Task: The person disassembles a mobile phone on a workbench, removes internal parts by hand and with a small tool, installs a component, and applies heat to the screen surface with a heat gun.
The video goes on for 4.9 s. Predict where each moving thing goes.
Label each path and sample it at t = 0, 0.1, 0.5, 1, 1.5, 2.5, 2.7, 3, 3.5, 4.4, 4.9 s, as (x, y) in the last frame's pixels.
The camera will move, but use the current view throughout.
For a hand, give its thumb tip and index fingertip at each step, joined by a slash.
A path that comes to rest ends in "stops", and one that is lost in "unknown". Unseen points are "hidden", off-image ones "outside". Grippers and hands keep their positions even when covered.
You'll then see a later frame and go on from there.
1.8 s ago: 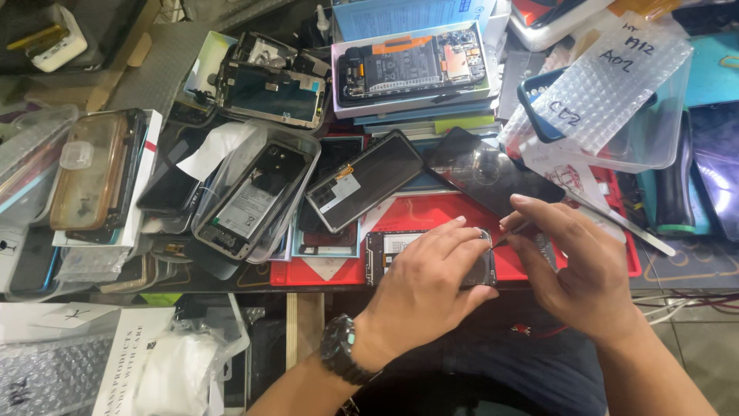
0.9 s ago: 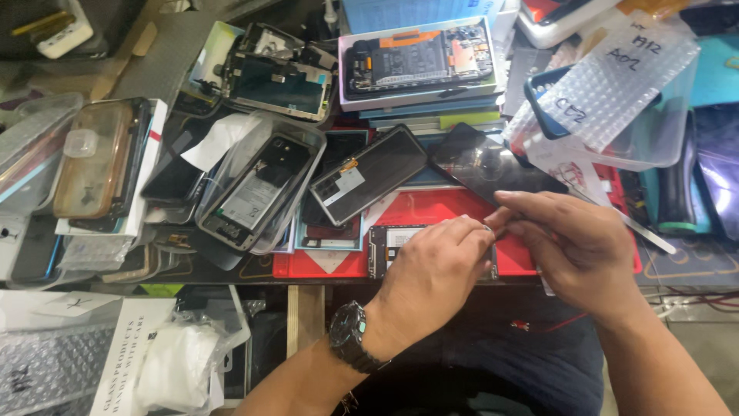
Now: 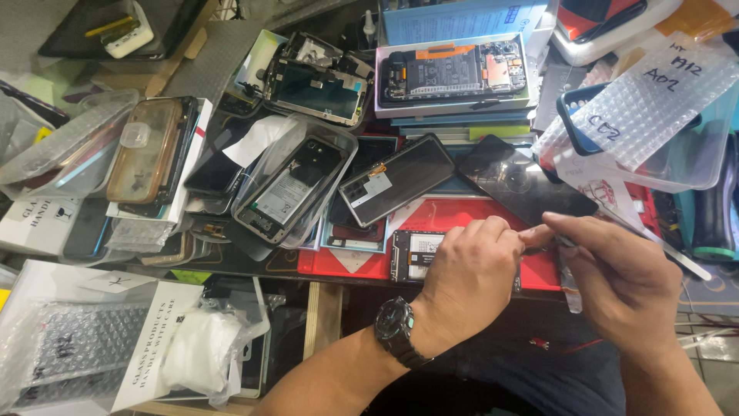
small precision screwdriver: (552, 244) (547, 246) (589, 268) (571, 279) (547, 286) (540, 281) (538, 283) (546, 286) (551, 300) (533, 276) (543, 275)
left hand: (514, 253)/(516, 252) (513, 257)/(516, 253) (508, 259)/(511, 253) (514, 277)/(506, 269) (516, 288)/(516, 282) (519, 290)/(514, 279) (516, 293)/(513, 284) (522, 293)/(513, 288) (515, 296)/(512, 289) (376, 244)/(371, 242) (375, 247)/(373, 242)
right hand: (566, 255)/(554, 222) (555, 235)/(557, 211) (575, 275)/(634, 237) (557, 283)/(590, 247) (543, 300)/(555, 276) (549, 292)/(534, 260) (551, 289)/(549, 261) (559, 282)/(567, 258) (546, 314)/(562, 281) (540, 283)/(555, 249) (544, 281)/(566, 242)

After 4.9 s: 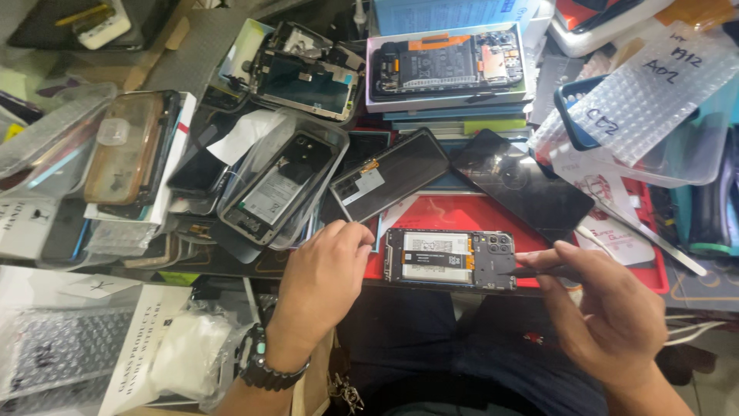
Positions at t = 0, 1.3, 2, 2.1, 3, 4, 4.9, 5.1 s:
small precision screwdriver: (540, 272) hidden hidden hidden (515, 296) (529, 245) (558, 252) (558, 252)
left hand: (369, 246)/(366, 241) (478, 288)/(474, 273) (479, 290)/(475, 273) (480, 287)/(477, 273) (483, 291)/(478, 282) (364, 245)/(359, 243) (488, 284)/(483, 240) (490, 283)/(480, 247)
right hand: (541, 277)/(564, 238) (483, 284)/(480, 260) (497, 290)/(476, 258) (503, 275)/(490, 244) (539, 295)/(538, 275) (527, 262)/(537, 256) (515, 296)/(524, 265) (517, 294)/(525, 263)

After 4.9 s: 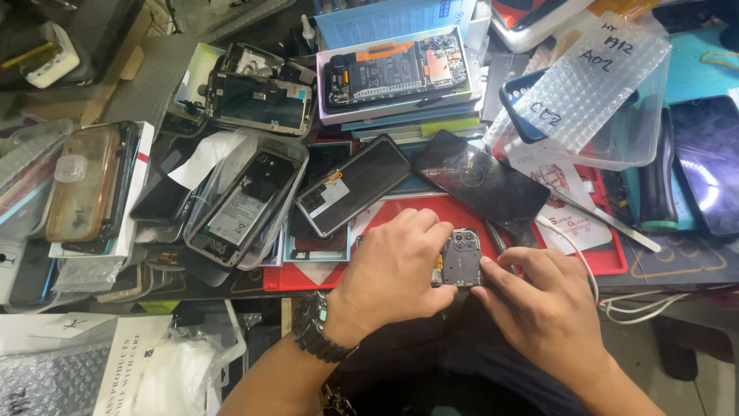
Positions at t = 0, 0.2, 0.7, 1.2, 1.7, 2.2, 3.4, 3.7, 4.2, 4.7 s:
opened phone with white battery: (419, 259) (420, 257) (421, 259) (421, 263) (417, 266) (419, 264) (481, 328) (472, 362) (461, 377) (456, 379)
black motherboard cover plate: (462, 259) (462, 259) (462, 259) (471, 261) hidden hidden (498, 286) (473, 313) (461, 325) (460, 330)
left hand: (451, 285)/(442, 243) (453, 284)/(440, 249) (456, 286)/(455, 224) (462, 290)/(463, 240) (461, 285)/(462, 239) (466, 286)/(465, 240) (481, 384)/(444, 305) (456, 347)/(452, 294) (447, 360)/(446, 301) (446, 345)/(441, 302)
right hand: (480, 295)/(483, 263) (481, 293)/(485, 262) (482, 292)/(486, 261) (485, 295)/(488, 257) (487, 293)/(483, 260) (488, 291)/(487, 259) (523, 341)/(489, 301) (520, 338)/(481, 311) (494, 371)/(448, 333) (482, 383)/(463, 329)

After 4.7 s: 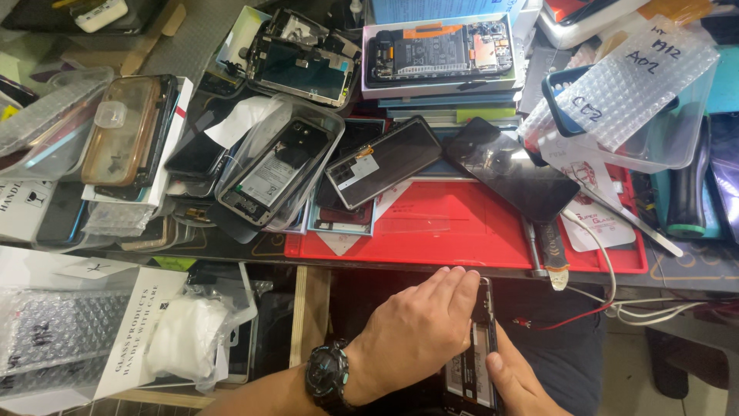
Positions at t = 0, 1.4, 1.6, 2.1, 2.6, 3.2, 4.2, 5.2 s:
opened phone with white battery: (469, 349) (485, 341) (487, 345) (485, 345) (493, 353) (496, 340) (484, 344) (484, 341)
black motherboard cover plate: (478, 303) (483, 315) (485, 319) (482, 318) (463, 310) (403, 158) (390, 149) (390, 149)
left hand: (467, 313)/(467, 271) (476, 347)/(484, 295) (476, 352)/(485, 305) (472, 354)/(479, 301) (475, 344)/(475, 283) (410, 172)/(400, 134) (472, 316)/(467, 309) (477, 340)/(474, 331)
right hand: (492, 357)/(475, 306) (459, 370)/(497, 294) (451, 378)/(498, 300) (466, 360)/(497, 298) (497, 376)/(515, 292) (511, 347)/(497, 280) (492, 361)/(497, 301) (505, 350)/(493, 294)

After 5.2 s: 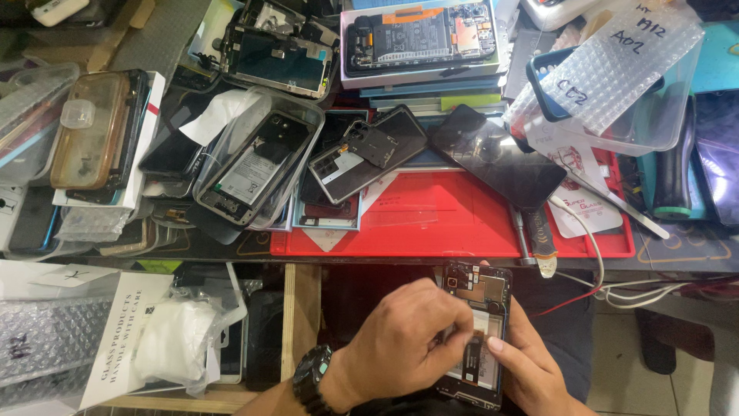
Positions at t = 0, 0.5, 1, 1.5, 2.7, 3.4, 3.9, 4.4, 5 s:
opened phone with white battery: (472, 335) (463, 365) (443, 255) (433, 232) stops
small precision screwdriver: (522, 238) (522, 238) (522, 238) (522, 238) (518, 197) (506, 196) (491, 194) (494, 191) (505, 182)
left hand: (464, 336)/(461, 328) (447, 353)/(495, 321) (425, 290)/(427, 221) (417, 265)/(422, 202) (462, 270)/(469, 224) (463, 276)/(466, 228) (475, 215)/(468, 205) (476, 214)/(469, 205) (478, 210)/(471, 203)
right hand: (494, 342)/(481, 286) (490, 335)/(470, 318) (542, 287)/(559, 235) (523, 271)/(519, 252) (502, 207)/(537, 161) (484, 207)/(494, 173) (507, 197)/(488, 172) (500, 187)/(493, 156) (505, 194)/(505, 156)

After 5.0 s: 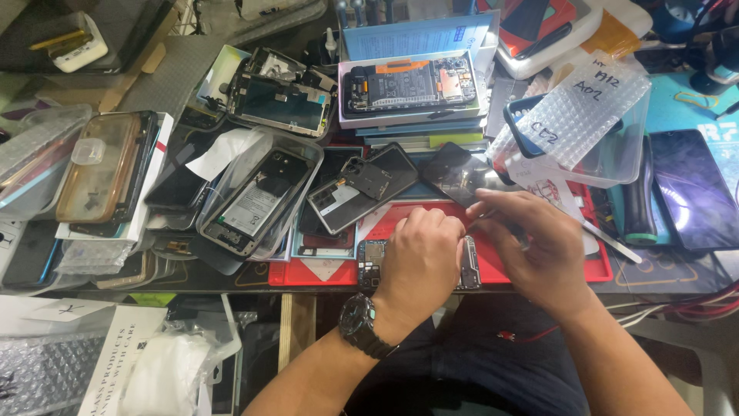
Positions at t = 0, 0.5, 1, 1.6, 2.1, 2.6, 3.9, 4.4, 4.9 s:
small precision screwdriver: (485, 216) (510, 216) (496, 230) (488, 218) (487, 226) (494, 219) (500, 240) (500, 238) (487, 239)
left hand: (464, 242)/(457, 235) (459, 232)/(445, 231) (465, 237)/(464, 230) (465, 240)/(463, 234) (468, 242)/(460, 238) (470, 238)/(466, 234) (332, 255)/(329, 249) (343, 258)/(338, 248) (467, 300)/(459, 253)
right hand: (487, 227)/(483, 193) (505, 225)/(514, 193) (485, 230)/(481, 210) (487, 216)/(486, 185) (491, 229)/(481, 198) (491, 220)/(488, 193) (508, 241)/(522, 208) (501, 241)/(509, 209) (480, 248)/(484, 212)

